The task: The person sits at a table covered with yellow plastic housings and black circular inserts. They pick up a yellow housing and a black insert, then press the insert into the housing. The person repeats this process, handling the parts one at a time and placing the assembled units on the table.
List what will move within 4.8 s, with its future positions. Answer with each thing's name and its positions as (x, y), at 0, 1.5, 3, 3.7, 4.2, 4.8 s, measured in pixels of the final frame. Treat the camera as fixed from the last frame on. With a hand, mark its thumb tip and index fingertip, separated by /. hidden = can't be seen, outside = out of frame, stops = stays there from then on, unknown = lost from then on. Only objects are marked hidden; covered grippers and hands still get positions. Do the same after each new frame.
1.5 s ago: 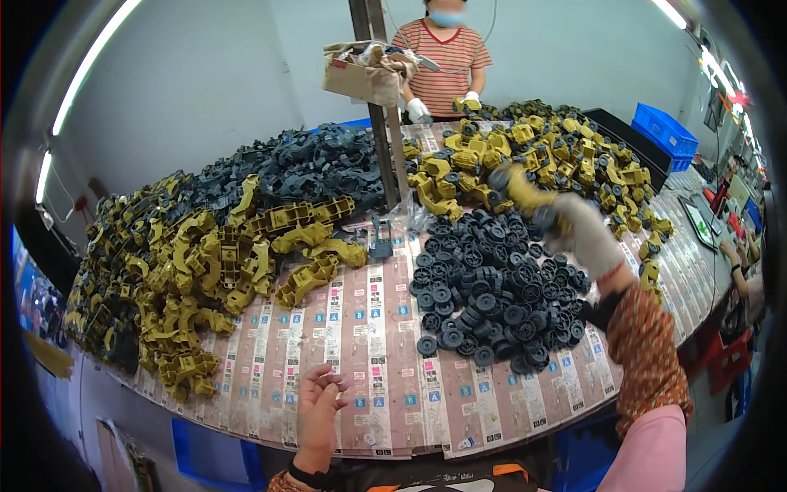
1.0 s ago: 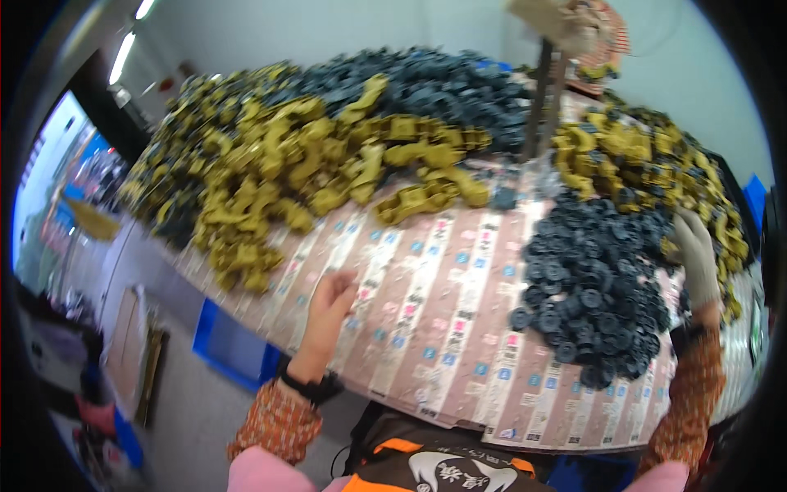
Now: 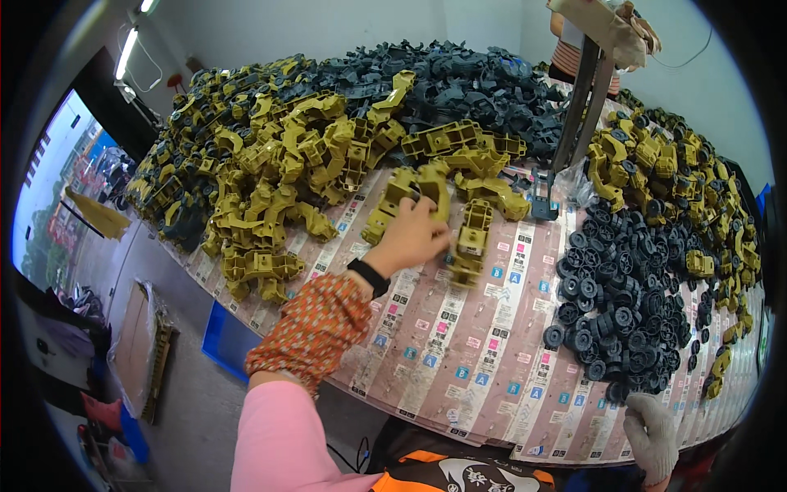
yellow plastic housing: hidden (510, 197) (511, 402) (535, 432) (534, 433) (538, 441)
yellow plastic housing: (471, 240) (509, 330) stops
yellow plastic housing: (400, 200) (433, 296) stops
black plastic wheel: hidden hidden (642, 415) (582, 421) (577, 416) hidden
left hand: (451, 237)/(442, 235) (483, 200)/(506, 184) (518, 403)/(527, 380) (552, 421)/(547, 401) (547, 433)/(544, 393) (554, 441)/(550, 412)
right hand: (633, 422)/(632, 404) (618, 446)/(625, 433) (645, 415)/(655, 402) (582, 429)/(588, 412) (571, 432)/(584, 409) (600, 428)/(602, 418)

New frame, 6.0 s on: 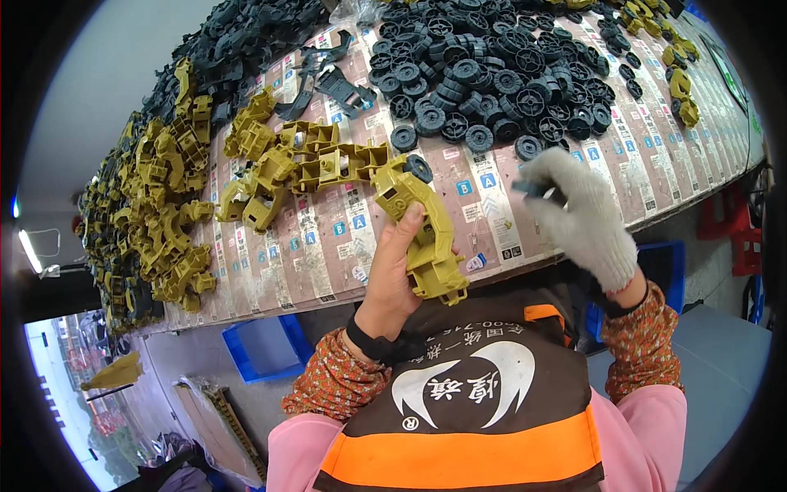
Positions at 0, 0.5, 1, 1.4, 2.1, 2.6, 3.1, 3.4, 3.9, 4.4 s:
yellow plastic housing: (421, 230) (422, 225) (416, 225) (445, 235) (476, 242) (424, 223) (437, 246) (449, 249) (470, 254) (483, 255)
black plastic wheel: (418, 169) (416, 164) (416, 165) (455, 173) hidden hidden hidden hidden hidden hidden
black plastic wheel: (532, 188) (474, 246) (471, 252) hidden hidden hidden hidden hidden (448, 232) (464, 227)
black plastic wheel: (530, 148) (530, 148) (530, 148) (530, 148) (530, 148) (528, 148) (513, 165) (482, 202) hidden hidden
left hand: (410, 206)/(426, 201) (424, 208)/(422, 191) (428, 217)/(410, 190) (463, 251)/(426, 208) (412, 223)/(421, 180) (420, 214)/(429, 192) (432, 221)/(425, 196) (457, 232)/(430, 185) (485, 265)/(453, 193) (501, 263)/(478, 192)
right hand: (538, 202)/(532, 186) (480, 260)/(480, 234) (482, 271)/(477, 239) (489, 283)/(473, 251) (522, 248)/(521, 217) (546, 155)/(552, 150) (514, 181)/(509, 153) (494, 210)/(480, 193) (502, 252)/(496, 217) (545, 180)/(546, 181)

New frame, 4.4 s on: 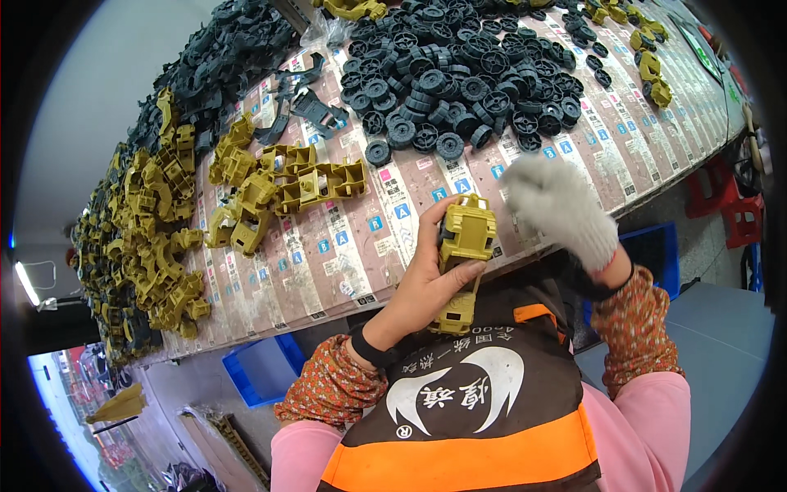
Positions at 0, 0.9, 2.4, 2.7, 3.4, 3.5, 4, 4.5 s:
yellow plastic housing: (464, 258) (406, 235) (380, 181) (418, 49) hidden hidden hidden hidden
yellow plastic housing: (321, 186) (321, 186) (321, 186) (321, 186) (321, 186) (321, 186) (324, 186) (364, 230)
left hand: (482, 265)/(454, 197) (394, 209)/(387, 195) (390, 192)/(326, 165) (325, 206)/(301, 177) (286, 202)/(274, 184) (293, 197)/(278, 172) (338, 200)/(325, 154) (332, 198)/(371, 176)
right hand: (519, 179)/(521, 180) (468, 264)/(460, 242) (413, 253)/(430, 189) (435, 58)/(448, 79) (495, 30)/(487, 21) (508, 86)/(495, 67) (574, 128)/(570, 119) (521, 144)/(525, 135)

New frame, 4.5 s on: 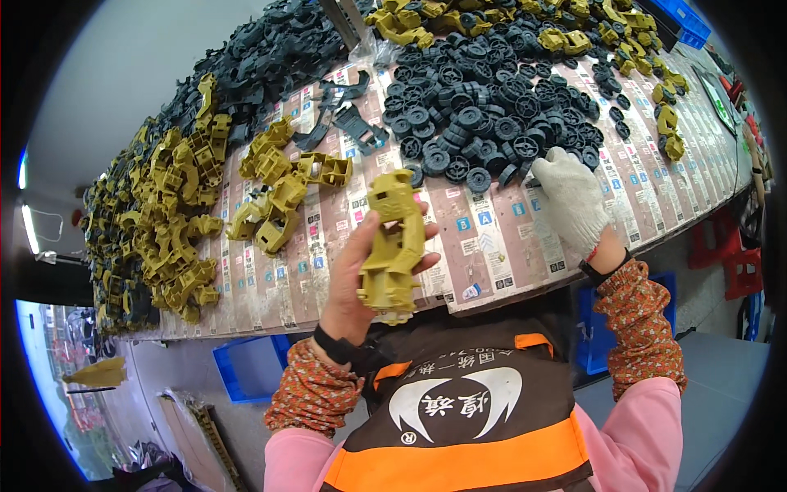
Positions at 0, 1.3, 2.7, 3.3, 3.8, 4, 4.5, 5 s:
yellow plastic housing: (393, 246) (465, 290) (418, 259) (448, 285) (453, 255) (430, 266) (438, 279) (450, 285)
black plastic wheel: (535, 180) (495, 252) hidden hidden hidden hidden hidden hidden
black plastic wheel: hidden hidden (462, 285) hidden hidden hidden hidden (426, 254)
black plastic wheel: hidden hidden (538, 191) (538, 191) (538, 191) (538, 191) (540, 199) (480, 244)
left hand: (369, 212)/(405, 198) (473, 282)/(453, 236) (434, 253)/(389, 214) (469, 282)/(451, 226) (403, 241)/(416, 214) (400, 229)/(415, 215) (429, 252)/(426, 221) (457, 268)/(436, 225)
right hand: (541, 185)/(545, 177) (500, 257)/(491, 242) (471, 304)/(463, 280) (501, 253)/(487, 217) (494, 293)/(506, 265) (535, 233)/(536, 226) (543, 198)/(550, 185) (483, 257)/(482, 228)

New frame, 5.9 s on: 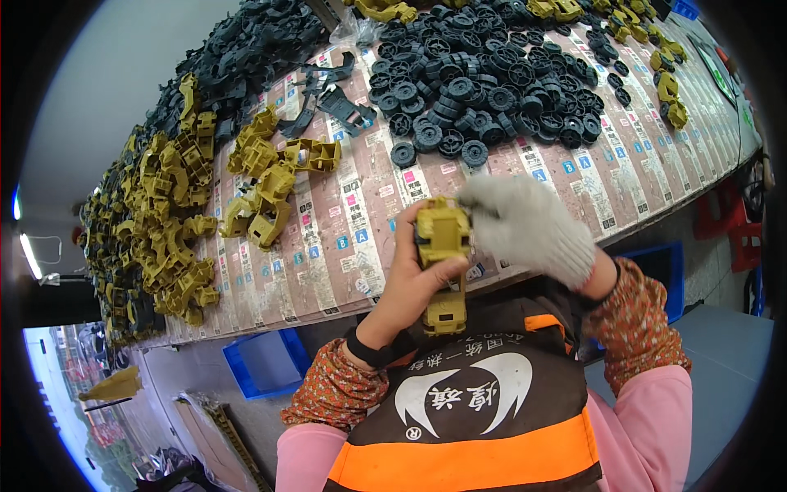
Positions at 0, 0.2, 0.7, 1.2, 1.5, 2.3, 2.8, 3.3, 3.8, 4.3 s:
yellow plastic housing: (444, 263) (417, 258) (409, 250) (407, 246) (404, 246) (378, 130) outside hidden hidden hidden
yellow plastic housing: (312, 155) (312, 155) (312, 155) (312, 155) (312, 155) (312, 155) (312, 155) (312, 155) (309, 122) (364, 233)
black plastic wheel: (421, 240) (383, 227) (364, 225) (362, 225) hidden hidden hidden hidden hidden hidden
black plastic wheel: (467, 219) (425, 215) (407, 202) (402, 199) (379, 176) (326, 128) hidden hidden hidden hidden
black plastic wheel: (473, 153) (450, 147) (457, 254) (461, 275) (446, 245) (410, 176) hidden hidden hidden hidden
left hand: (461, 260)/(426, 203) (417, 233)/(393, 197) (393, 221)/(388, 200) (400, 223)/(371, 194) (422, 244)/(343, 203) (339, 193)/(295, 174) (276, 255)/(266, 242) (294, 185)/(268, 152) (316, 144)/(300, 104) (317, 189)/(369, 172)
right hand: (482, 214)/(485, 201) (476, 163)/(470, 152) (458, 268)/(451, 238) (470, 291)/(457, 264) (481, 299)/(456, 262) (411, 162)/(420, 146) outside (507, 126)/(494, 106) (564, 172)/(557, 154) (512, 163)/(508, 152)

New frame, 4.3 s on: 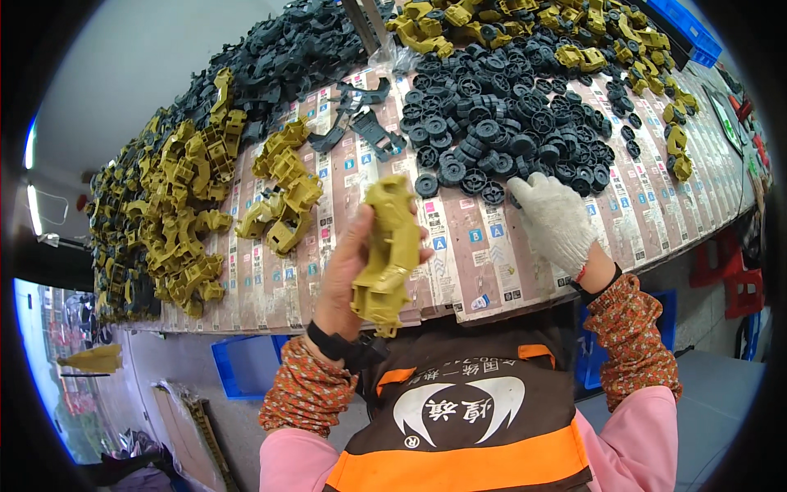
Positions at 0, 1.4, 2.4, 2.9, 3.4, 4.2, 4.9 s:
yellow plastic housing: (387, 252) (456, 301) (405, 275) (406, 270) (426, 279) (445, 254) (402, 281)
black plastic wheel: (518, 198) hidden (401, 223) (400, 220) (431, 229) hidden hidden
black plastic wheel: hidden hidden (479, 235) (450, 290) (436, 278) (412, 259) hidden
black plastic wheel: hidden hidden hidden hidden hidden (492, 163) (477, 185)
left hand: (351, 204)/(398, 196) (473, 302)/(452, 252) (396, 245)/(396, 232) (404, 247)/(386, 229) (449, 286)/(393, 238) (374, 269)/(396, 226) (391, 259)/(398, 240)
right hand: (527, 204)/(525, 193) (482, 292)/(479, 264) (482, 239)/(490, 224) (462, 303)/(455, 278) (470, 316)/(457, 294) (482, 278)/(489, 262) (479, 185)/(484, 170)

